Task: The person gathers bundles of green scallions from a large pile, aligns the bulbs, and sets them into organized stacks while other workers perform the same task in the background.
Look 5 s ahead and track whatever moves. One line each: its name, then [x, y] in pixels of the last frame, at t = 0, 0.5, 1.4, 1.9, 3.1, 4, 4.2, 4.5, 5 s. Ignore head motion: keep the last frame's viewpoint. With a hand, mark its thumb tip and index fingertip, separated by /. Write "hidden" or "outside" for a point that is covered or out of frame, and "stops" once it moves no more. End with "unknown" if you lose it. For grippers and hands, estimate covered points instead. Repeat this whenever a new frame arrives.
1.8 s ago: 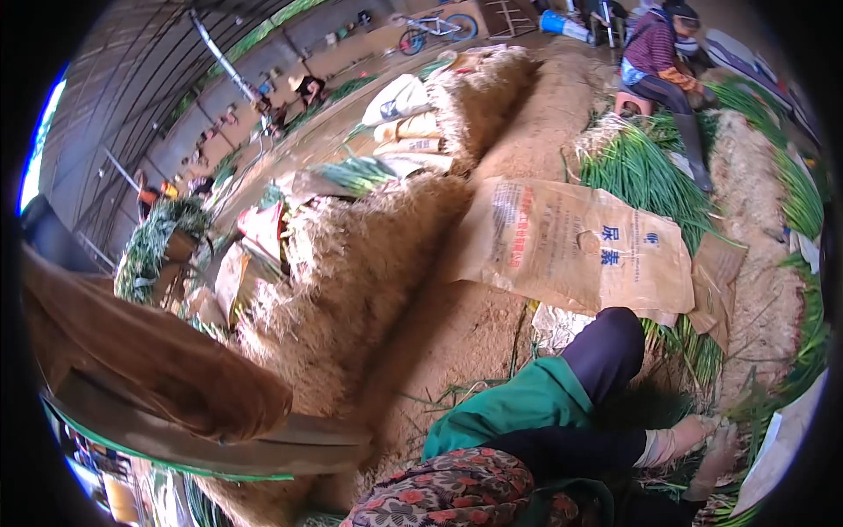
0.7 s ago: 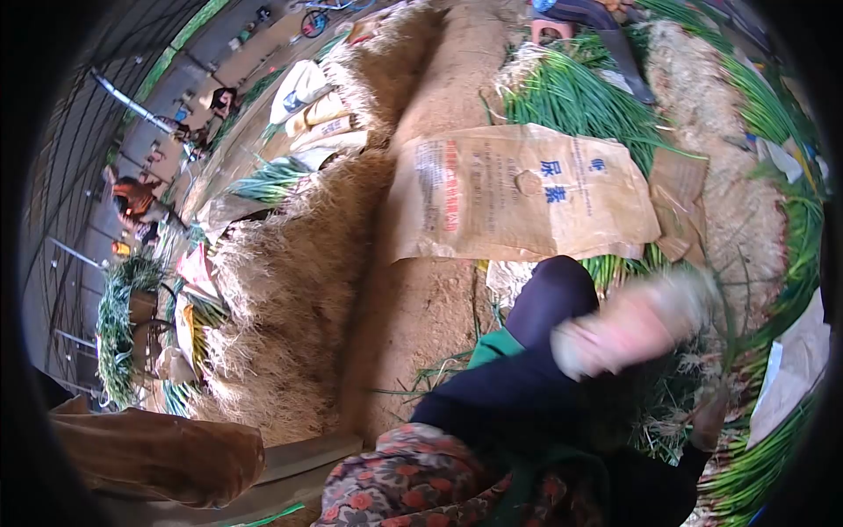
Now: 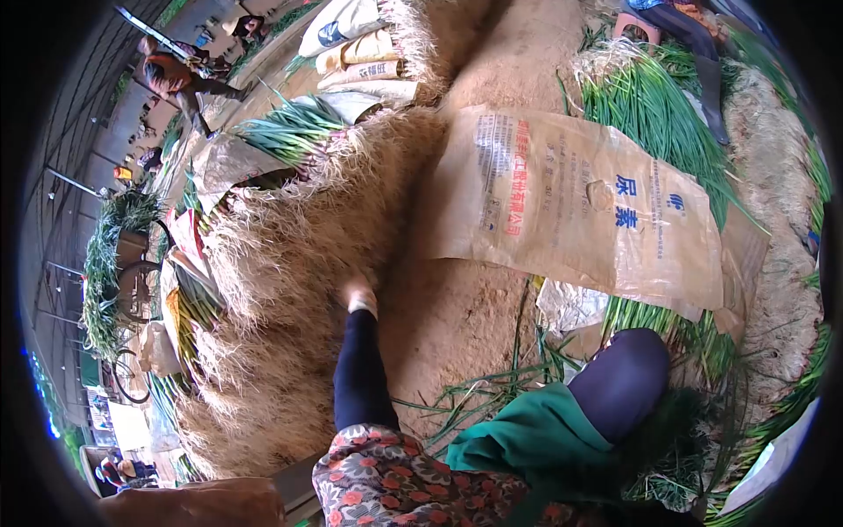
left hand: [369, 276]/[367, 275] [335, 194]/[335, 196] [343, 189]/[335, 189] [384, 248]/[383, 239] outside outside outside outside outside
right hand: [698, 430]/[701, 426] [696, 421]/[698, 418] [694, 419]/[693, 419] [695, 427]/[692, 428] outside outside outside outside outside/[684, 524]

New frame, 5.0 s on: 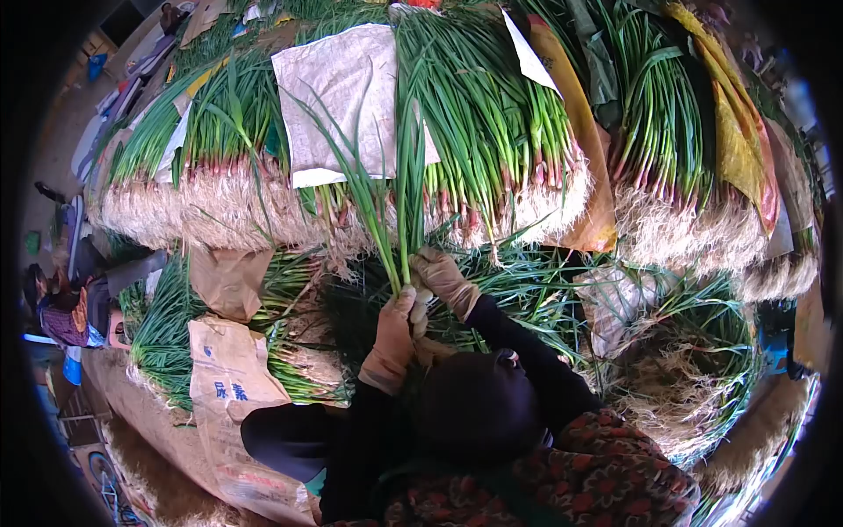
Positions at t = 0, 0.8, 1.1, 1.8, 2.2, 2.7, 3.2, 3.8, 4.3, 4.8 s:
bunch of green scallions: [399, 237] [394, 224] [389, 224] [385, 220] [398, 232] [349, 219] [378, 224] [369, 222] [357, 219] [359, 232]
left hand: [409, 290]/[423, 294] [418, 285]/[426, 287] [423, 275]/[437, 269] [424, 266]/[434, 271] [434, 283]/[444, 285] [377, 254]/[393, 237] [432, 273]/[435, 277] [399, 270]/[412, 260] [408, 268]/[418, 258] [404, 280]/[412, 271]
right hand: [418, 253]/[413, 258] [436, 282]/[436, 273] [489, 251]/[495, 241] [449, 281]/[450, 271] [445, 252]/[436, 267] [482, 293]/[481, 292] [433, 252]/[438, 245] [483, 245]/[489, 239] [448, 212]/[451, 210] [476, 207]/[475, 208]

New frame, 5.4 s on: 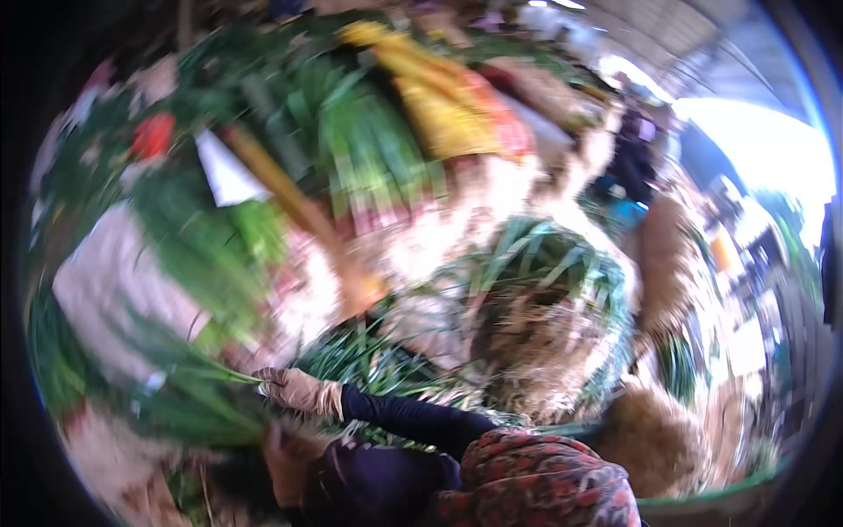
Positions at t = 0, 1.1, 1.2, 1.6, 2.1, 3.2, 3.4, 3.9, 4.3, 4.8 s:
bunch of green scallions: [198, 408] [208, 401] [209, 403] [187, 408] [175, 427] [201, 414] [204, 407] [194, 414] [203, 412] [179, 427]
left hand: [275, 424]/[284, 422] [263, 421]/[275, 420] [261, 421]/[269, 415] [242, 423]/[246, 410] [219, 441]/[218, 429] [263, 435]/[260, 434] [268, 432]/[264, 432] [243, 430]/[248, 426] [256, 429]/[261, 431] [226, 434]/[226, 427]
right hand: [294, 371]/[282, 374] [262, 402]/[266, 398] [277, 393]/[284, 389] [257, 344]/[259, 341] [247, 367]/[247, 356] [271, 384]/[267, 376] [221, 381]/[221, 379] [253, 381]/[251, 382] [244, 402]/[243, 398] [349, 436]/[346, 428]

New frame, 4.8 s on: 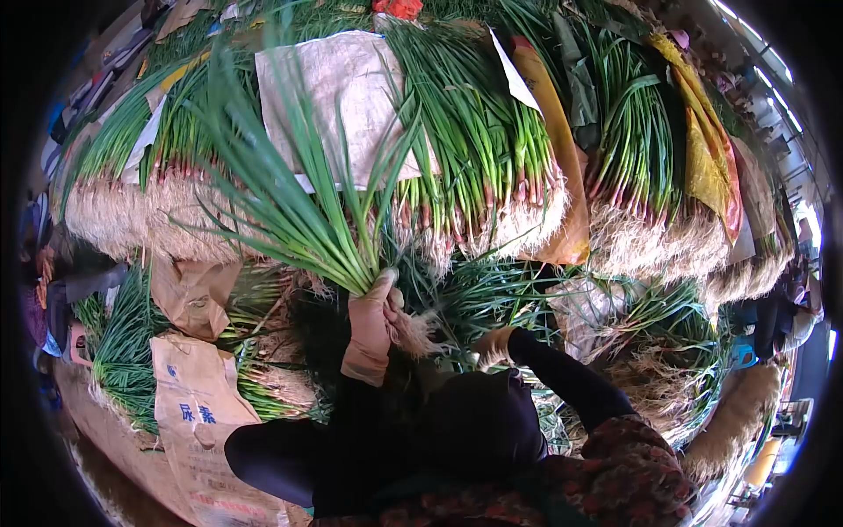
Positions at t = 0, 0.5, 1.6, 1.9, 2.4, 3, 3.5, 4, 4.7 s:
bunch of green scallions: [336, 237] [355, 243] [349, 236] [355, 244] [363, 250] [373, 250] [358, 244] [381, 250] [392, 250]
left hand: [388, 275]/[389, 269] [403, 282]/[409, 291] [385, 277]/[399, 267] [407, 286]/[415, 282] [418, 302]/[425, 303] [413, 297]/[424, 296] [400, 287]/[415, 287] [423, 298]/[429, 303] [419, 297]/[425, 301]
right hand: [469, 353]/[469, 345] [408, 235]/[413, 235] [466, 273]/[460, 266] [443, 289]/[429, 276] [418, 285]/[416, 280] [438, 267]/[431, 263] [463, 247]/[463, 245] [426, 270]/[426, 271] [440, 315]/[439, 318]

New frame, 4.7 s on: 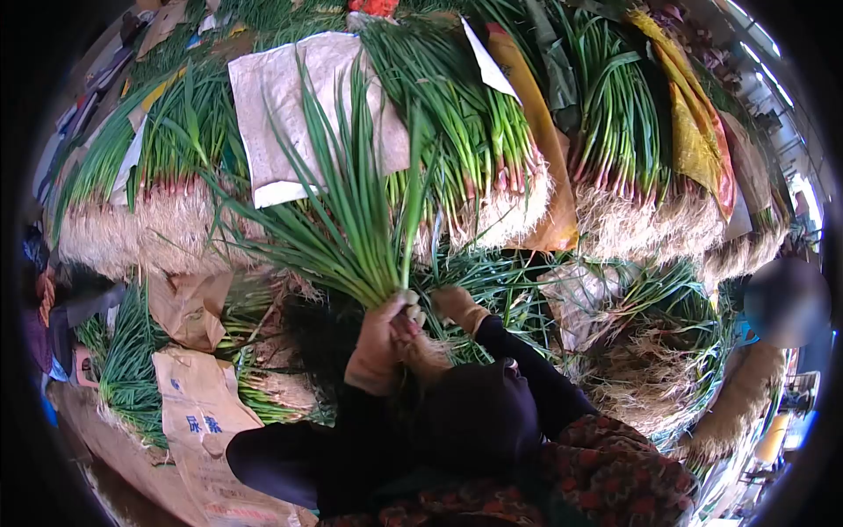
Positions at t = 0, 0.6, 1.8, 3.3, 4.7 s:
bunch of green scallions: [369, 250] [308, 238] [291, 247] [332, 242] [325, 258]
left hand: [399, 295]/[406, 298] [360, 282]/[370, 274] [329, 295]/[336, 292] [388, 285]/[399, 287] [366, 288]/[381, 279]
right hand: [428, 310]/[428, 313] [420, 267]/[415, 259] [431, 270]/[429, 266] [413, 290]/[402, 291] [439, 274]/[442, 272]

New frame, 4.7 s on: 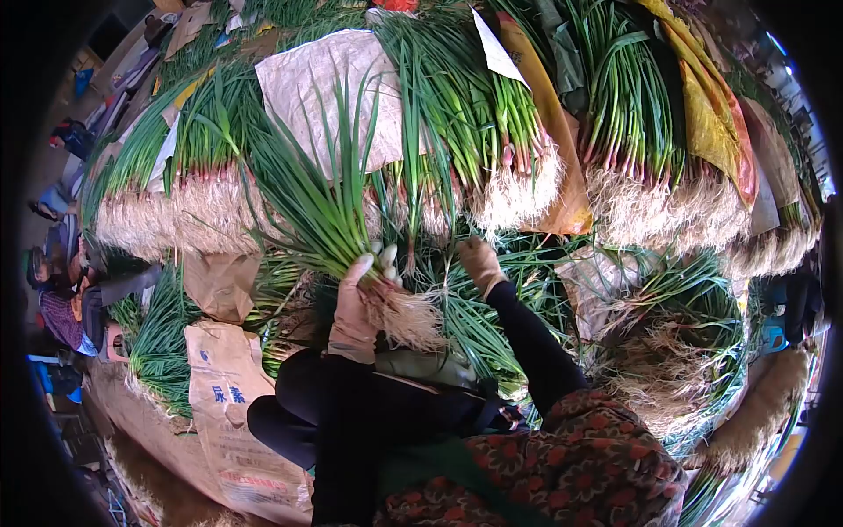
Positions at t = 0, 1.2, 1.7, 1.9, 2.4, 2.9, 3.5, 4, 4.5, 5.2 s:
bunch of green scallions: [333, 231] [357, 225] [354, 220] [357, 230] [360, 235] [346, 238] [348, 227] [343, 224] [310, 227] [368, 218]
left hand: [369, 258]/[383, 251] [402, 253]/[411, 261] [409, 250]/[424, 249] [416, 258]/[429, 255] [417, 268]/[425, 271] [404, 267]/[413, 264] [395, 255]/[405, 251] [391, 255]/[403, 244] [345, 249]/[361, 232] [410, 254]/[423, 248]
right hand: [452, 253]/[455, 252] [428, 228]/[419, 218] [694, 297]/[709, 285] [499, 253]/[502, 240] [426, 248]/[435, 244] [476, 275]/[475, 271] [459, 222]/[458, 216] [496, 145]/[510, 144] [460, 306]/[460, 294] [431, 259]/[426, 249]

